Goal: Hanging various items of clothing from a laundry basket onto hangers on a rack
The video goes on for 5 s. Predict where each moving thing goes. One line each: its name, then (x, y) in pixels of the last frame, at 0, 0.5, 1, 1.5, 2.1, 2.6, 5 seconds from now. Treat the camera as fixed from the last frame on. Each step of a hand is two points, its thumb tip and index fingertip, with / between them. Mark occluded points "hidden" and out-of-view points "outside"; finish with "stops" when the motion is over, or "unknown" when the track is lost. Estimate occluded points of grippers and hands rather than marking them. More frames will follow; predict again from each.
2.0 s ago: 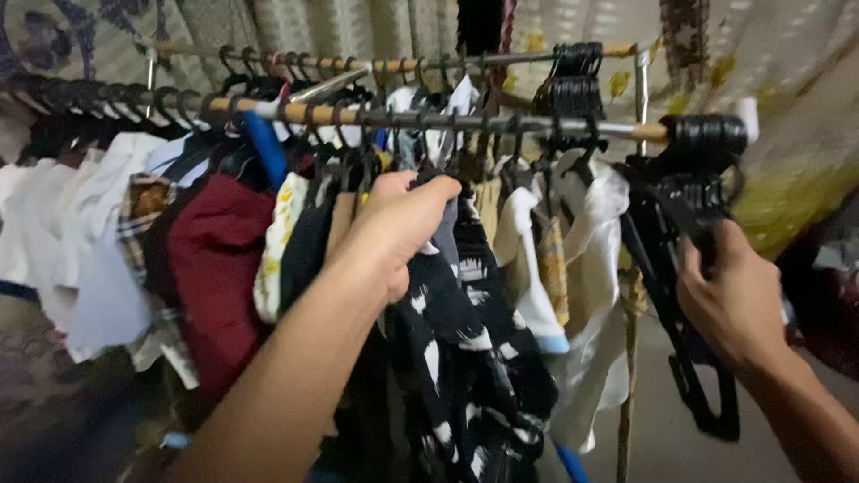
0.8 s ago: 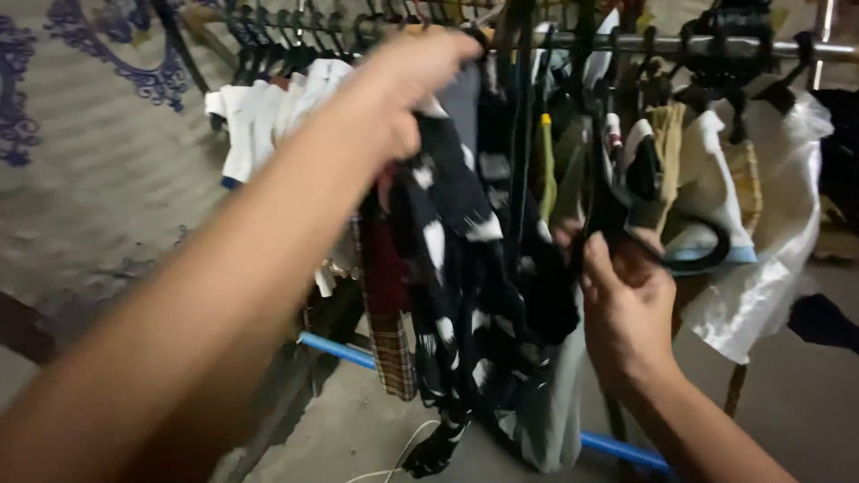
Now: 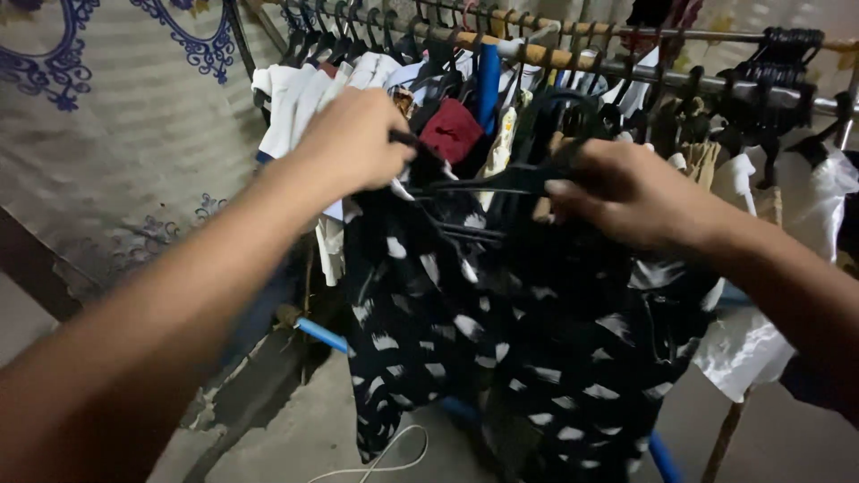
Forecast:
black garment with white brush print: (517, 315) (505, 299) (498, 294) (490, 299) (489, 305) (468, 311) (411, 206)
black plastic hanger: (530, 185) (539, 130) (549, 106) (541, 119) (539, 129) (493, 128) (354, 98)
left hand: (407, 158)/(406, 143) (370, 157)/(374, 158) (374, 114)/(373, 141) (419, 118)/(419, 126) (376, 199)/(377, 181) (390, 161)/(391, 160) (288, 116)/(298, 114)
right hand: (555, 188)/(572, 190) (573, 128)/(580, 137) (596, 106)/(611, 119) (567, 125)/(574, 127) (566, 132)/(576, 144) (649, 108)/(623, 119) unknown

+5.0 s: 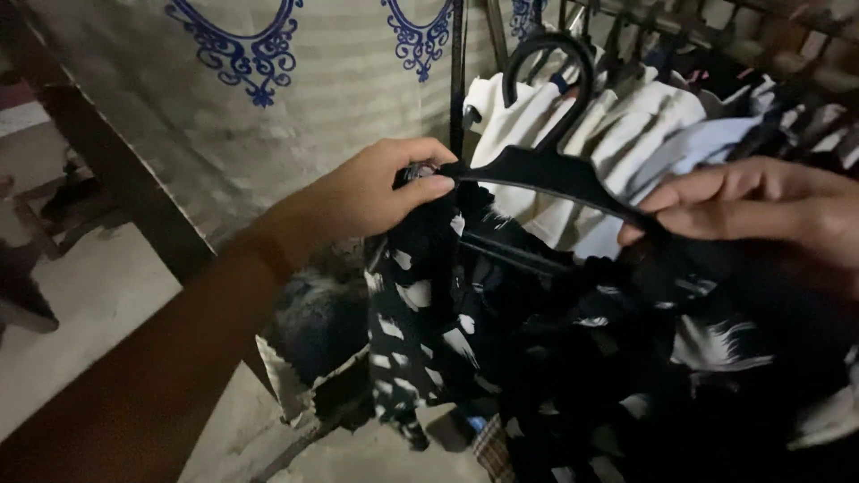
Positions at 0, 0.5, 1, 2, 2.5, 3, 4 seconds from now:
black garment with white brush print: (577, 356) (464, 234) (393, 225) (398, 227) (386, 220) (388, 219) (429, 162)
black plastic hanger: (540, 177) (454, 106) (413, 101) (459, 86) (438, 77) (438, 73) (469, 56)
left hand: (446, 187)/(458, 180) (408, 111)/(415, 73) (396, 95)/(400, 83) (395, 74)/(405, 74) (378, 90)/(384, 82) (368, 90)/(387, 61) (471, 107)/(484, 88)

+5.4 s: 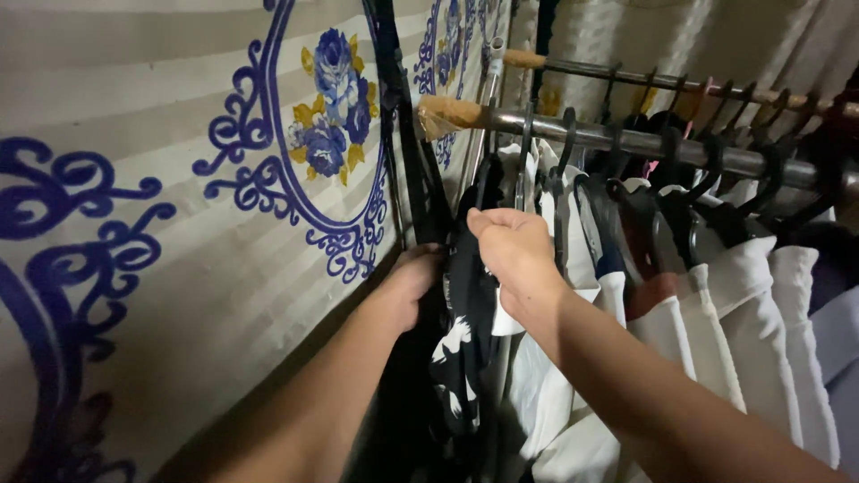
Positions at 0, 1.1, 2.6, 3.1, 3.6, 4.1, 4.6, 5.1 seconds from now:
black garment with white brush print: (459, 329) (416, 362) (416, 362) (416, 362) (416, 362) hidden hidden hidden
black plastic hanger: (486, 181) (456, 188) hidden hidden hidden hidden hidden hidden
left hand: (451, 249)/(480, 255) (407, 237)/(395, 219) outside/(561, 368) outside outside outside outside unknown
right hand: (472, 212)/(468, 224) (520, 251)/(519, 220) outside outside outside outside unknown

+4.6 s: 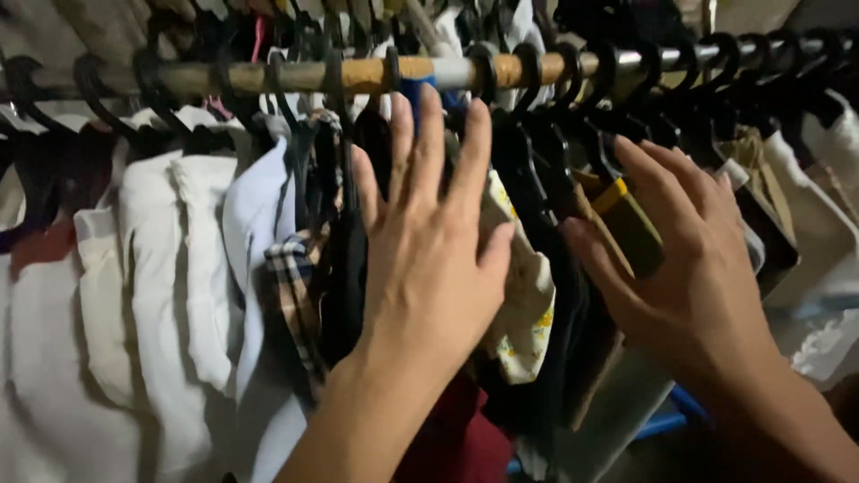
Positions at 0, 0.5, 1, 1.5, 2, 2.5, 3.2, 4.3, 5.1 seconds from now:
left hand: (505, 225)/(473, 102) (678, 224)/(680, 94) (803, 180)/(802, 71) (836, 194)/(841, 93) outside outside outside outside outside
right hand: (578, 233)/(625, 142) (746, 245)/(820, 136) (844, 185)/outside outside outside outside outside outside outside

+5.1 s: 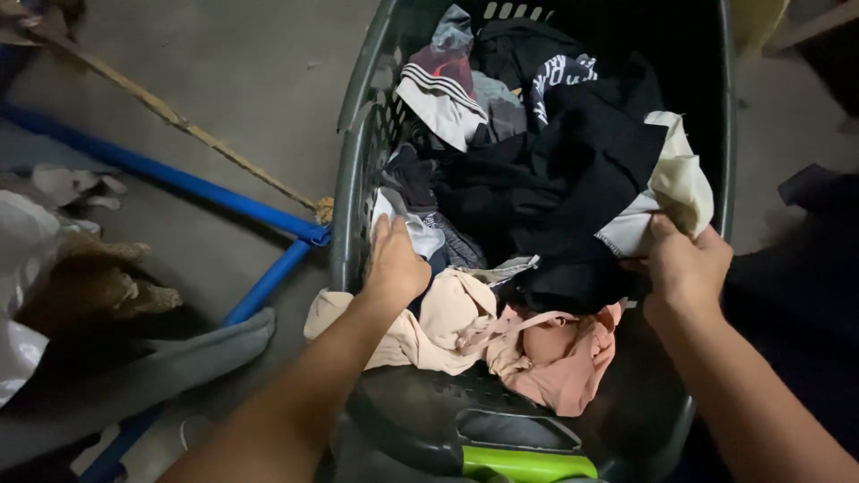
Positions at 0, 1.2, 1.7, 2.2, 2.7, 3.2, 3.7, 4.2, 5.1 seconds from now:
dark teal and maroon shorts with striped hem: (446, 87) (460, 118) (517, 172) (468, 203) (290, 177) (197, 157) (204, 147) outside outside
black garment with cream lining: (604, 188) (593, 162) hidden hidden hidden hidden hidden hidden hidden
left hand: (410, 251)/(400, 220) (442, 105)/(460, 95) (427, 282)/(456, 231) unknown
right hand: (659, 216)/(656, 207) (626, 191)/(661, 171) (522, 124)/(505, 148) (191, 210)/(139, 197) unknown

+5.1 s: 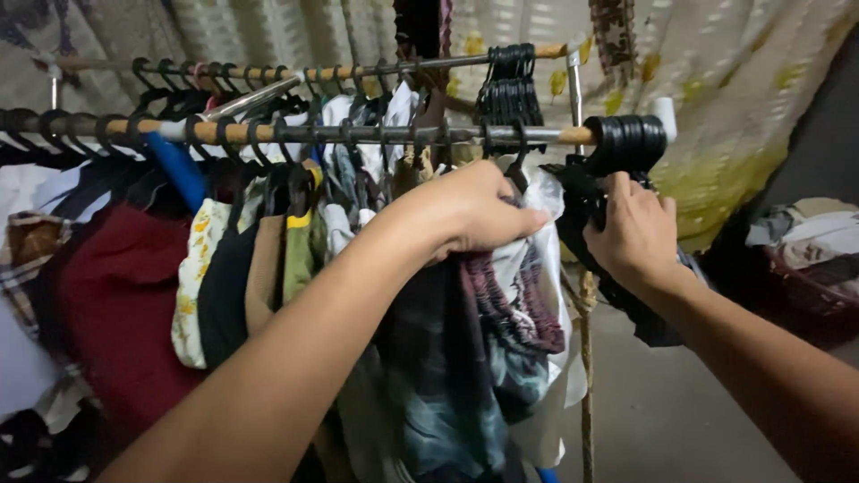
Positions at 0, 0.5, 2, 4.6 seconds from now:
dark teal and maroon shorts with striped hem: (470, 356) (472, 356) (412, 398) hidden
black plastic hanger: (611, 241) (629, 247) (582, 245) hidden
left hand: (547, 222)/(507, 229) (532, 249)/(501, 236) (387, 209)/(382, 198) (584, 265)/(574, 228)
right hand: (589, 221)/(610, 188) (616, 212)/(639, 192) (618, 333)/(630, 308) unknown

